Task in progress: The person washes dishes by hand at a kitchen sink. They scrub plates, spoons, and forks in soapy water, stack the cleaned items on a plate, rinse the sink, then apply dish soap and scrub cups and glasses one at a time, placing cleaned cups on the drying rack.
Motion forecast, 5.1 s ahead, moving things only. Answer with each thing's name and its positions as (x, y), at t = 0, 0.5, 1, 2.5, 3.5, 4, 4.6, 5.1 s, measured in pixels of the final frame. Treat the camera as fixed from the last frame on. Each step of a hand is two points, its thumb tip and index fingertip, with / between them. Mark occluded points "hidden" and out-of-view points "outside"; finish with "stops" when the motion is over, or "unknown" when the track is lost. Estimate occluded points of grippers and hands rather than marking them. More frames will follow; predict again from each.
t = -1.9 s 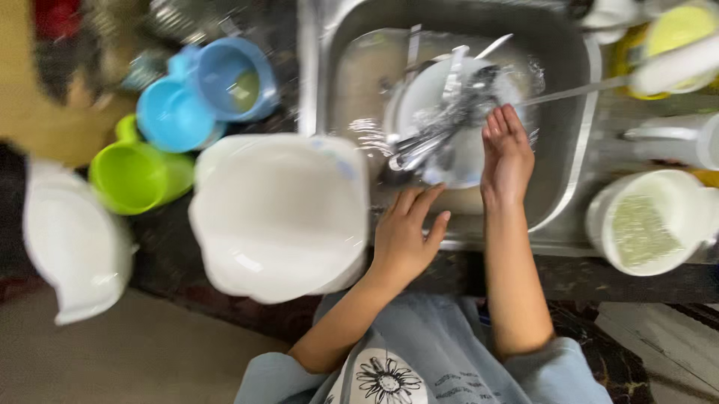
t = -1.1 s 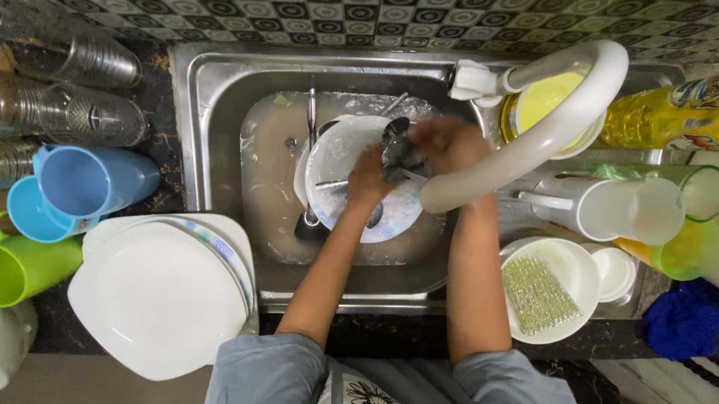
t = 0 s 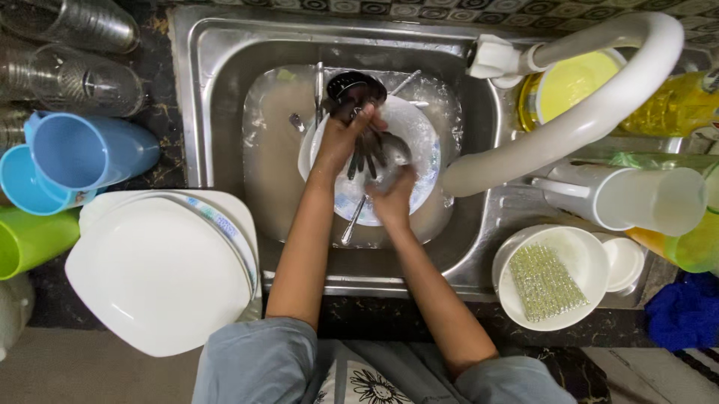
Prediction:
bunch of steel spoons: (357, 118) (351, 152) (381, 143) (290, 153) (321, 190) (250, 211) (122, 303) (132, 302)
round floral plate: (380, 159) (380, 159) (377, 157) (380, 153) (377, 179) (330, 189) (141, 294) (163, 291)
left hand: (372, 108)/(379, 113) (364, 149)/(351, 154) (395, 153)/(374, 147) (320, 153)/(313, 163) (345, 208)/(337, 194) (272, 242)/(248, 212) (151, 304)/(132, 299) (160, 308)/(140, 298)
right hand: (366, 185)/(398, 161) (381, 162)/(375, 141) (420, 153)/(442, 142) (424, 146)/(445, 113) (399, 139)/(386, 137) (373, 162)/(384, 131) (181, 259)/(154, 221) (187, 259)/(166, 230)

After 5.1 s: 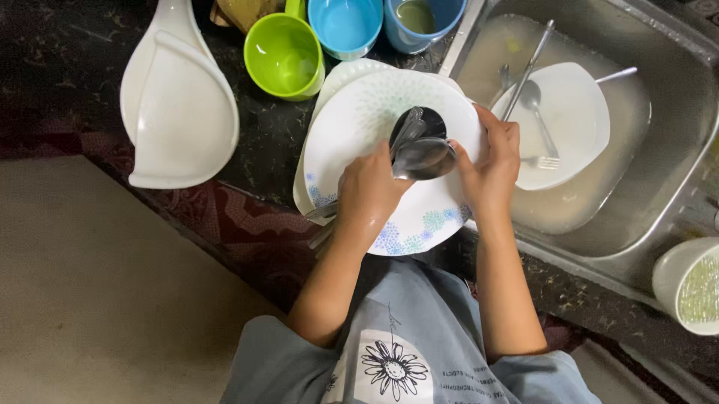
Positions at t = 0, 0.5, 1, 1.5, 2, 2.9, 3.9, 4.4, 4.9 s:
bunch of steel spoons: (407, 155) (410, 156) (375, 166) stops
long steel serving spoon: (526, 73) (526, 73) (526, 73) (542, 98) (550, 80) (483, 79) (432, 130) stops
steel tablespoon: (536, 109) (536, 109) (536, 109) (501, 121) (515, 159) (435, 104) (448, 96) stops
steel fork: (539, 163) (539, 163) (539, 163) (526, 157) (512, 150) (427, 212) (424, 190) (422, 178) (422, 178)
white square plate: (553, 126) (553, 126) (553, 126) (553, 126) (553, 126) (553, 126) (553, 126) (537, 135) (540, 132)
left hand: (414, 174)/(390, 157) (425, 179)/(415, 122) (560, 197)/(567, 159) (511, 130)/(507, 121) (531, 122)/(527, 119) (456, 143)/(441, 117) (489, 172)/(497, 153) (531, 168)/(509, 133) (528, 116)/(512, 87)
right hand: (452, 143)/(476, 106) (491, 146)/(490, 125) (528, 152)/(535, 135) (511, 145)/(513, 137) (523, 159)/(525, 162) (428, 186)/(432, 139) (454, 209)/(488, 172) (558, 159)/(592, 142) (586, 142)/(598, 135)

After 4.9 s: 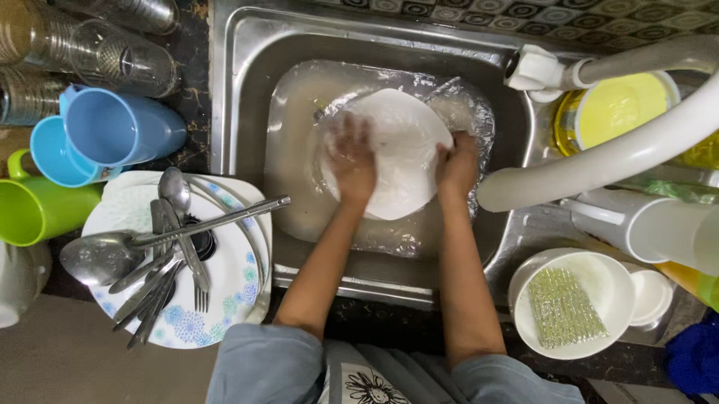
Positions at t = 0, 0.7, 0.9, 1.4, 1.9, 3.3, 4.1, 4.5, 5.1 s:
bunch of steel spoons: (161, 275) (161, 275) (161, 275) (161, 275) (161, 275) (141, 209) (160, 219) (149, 278) (149, 278)
long steel serving spoon: (169, 238) (169, 238) (169, 238) (169, 238) (169, 238) (160, 208) (174, 231) (167, 242) (167, 242)
steel tablespoon: (175, 196) (175, 196) (175, 196) (175, 196) (175, 196) (139, 163) (169, 170) (146, 190) (146, 190)
white square plate: (388, 154) (428, 166) (425, 171) (422, 220) (351, 282) (199, 276) (156, 258) (147, 256) (147, 256)
round floral plate: hidden hidden (420, 145) (420, 145) (420, 145) (420, 145) (420, 145) (420, 145) (408, 171)
left hand: (373, 141)/(344, 120) (370, 160)/(351, 172) (383, 186)/(361, 166) (362, 241)/(339, 221) (254, 290)/(252, 290) (154, 248)/(131, 239) (182, 254)/(146, 231) (191, 258)/(123, 209) (392, 192)/(375, 172)
right hand: (444, 145)/(452, 135) (474, 146)/(478, 135) (477, 164)/(481, 162) (491, 182)/(502, 173) (415, 239)/(415, 220) (239, 231)/(240, 206) (205, 228)/(194, 196) (261, 221)/(254, 195) (432, 173)/(438, 153)

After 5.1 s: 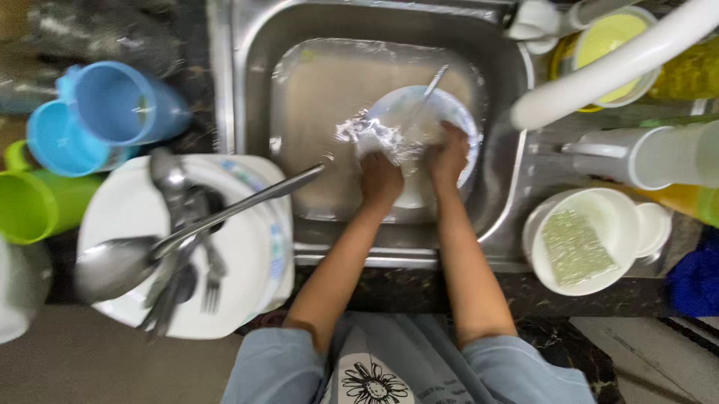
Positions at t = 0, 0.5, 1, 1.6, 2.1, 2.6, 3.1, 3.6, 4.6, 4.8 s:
bunch of steel spoons: (178, 275) (178, 275) (178, 275) (178, 275) (178, 275) (185, 230) (170, 201) (230, 202) (210, 274) (210, 274)
long steel serving spoon: (191, 232) (191, 232) (191, 232) (191, 232) (191, 232) (200, 218) (186, 199) (252, 216) (221, 253) (221, 253)
steel tablespoon: (170, 180) (170, 180) (170, 180) (170, 180) (170, 180) (170, 180) (141, 152) (203, 159) (204, 175) (204, 175)
round floral plate: (418, 144) (414, 145) (430, 137) (431, 166) (406, 250) (277, 282) (270, 280) (219, 250) (196, 253) (196, 253)
pair of steel spoons: (418, 110) (415, 119) (382, 128) (410, 152) (415, 216) (308, 241) (308, 241) hidden hidden hidden
left hand: (403, 167)/(384, 150) (410, 145)/(403, 141) (384, 139)/(375, 140) (413, 175)/(398, 176) (413, 256)/(393, 244) (216, 238)/(175, 224) (190, 223)/(171, 225) (248, 245)/(227, 239) (315, 256)/(299, 238) (383, 272)/(380, 259)
right hand: (439, 144)/(444, 123) (449, 129)/(461, 116) (456, 125)/(464, 105) (476, 155)/(497, 127) (466, 215)/(475, 190) (343, 234)/(348, 203) (341, 234)/(347, 202) (295, 199)/(296, 164) (317, 211)/(311, 183) (349, 210)/(340, 176)

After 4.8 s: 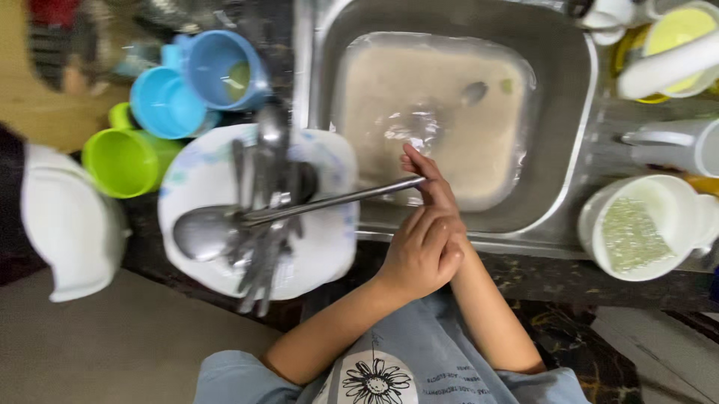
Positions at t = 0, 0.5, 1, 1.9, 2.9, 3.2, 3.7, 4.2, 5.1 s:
small steel spoon: (471, 95) (471, 95) (481, 98) (520, 114) (257, 167) stops
left hand: (452, 242)/(451, 228) (493, 212)/(493, 200) (468, 112)/(464, 102) (489, 172)/(481, 146) (339, 253)/(338, 237) (471, 230)/(468, 224) (413, 144)/(403, 113) (420, 138)/(418, 112) (427, 143)/(429, 122)
right hand: (411, 182)/(404, 148) (444, 169)/(418, 150) (543, 129)/(551, 111) (502, 142)/(478, 139) (309, 206)/(306, 190) (490, 160)/(494, 145) (426, 138)/(424, 138) (425, 137)/(423, 137) (450, 95)/(437, 68)

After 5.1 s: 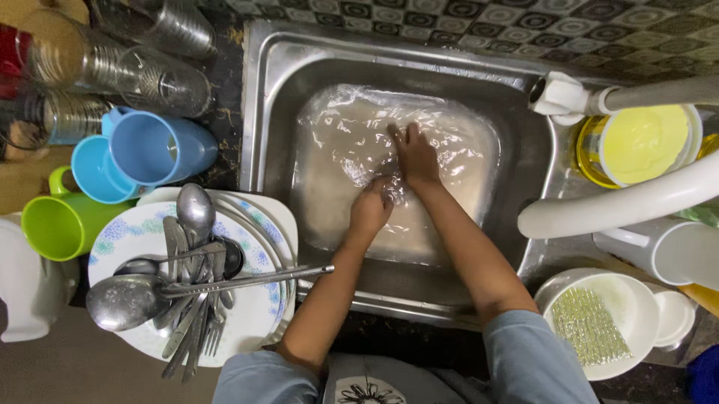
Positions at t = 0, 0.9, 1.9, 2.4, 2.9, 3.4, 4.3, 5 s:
left hand: (385, 197)/(387, 176) (399, 185)/(394, 165) (402, 177)/(400, 159) (391, 185)/(383, 163) (388, 194)/(381, 171) stops
right hand: (406, 151)/(390, 126) (413, 148)/(404, 109) (408, 143)/(404, 103) (406, 139)/(399, 107) (395, 157)/(394, 117) (404, 155)/(399, 139) (382, 190)/(385, 192) (402, 152)/(400, 136)

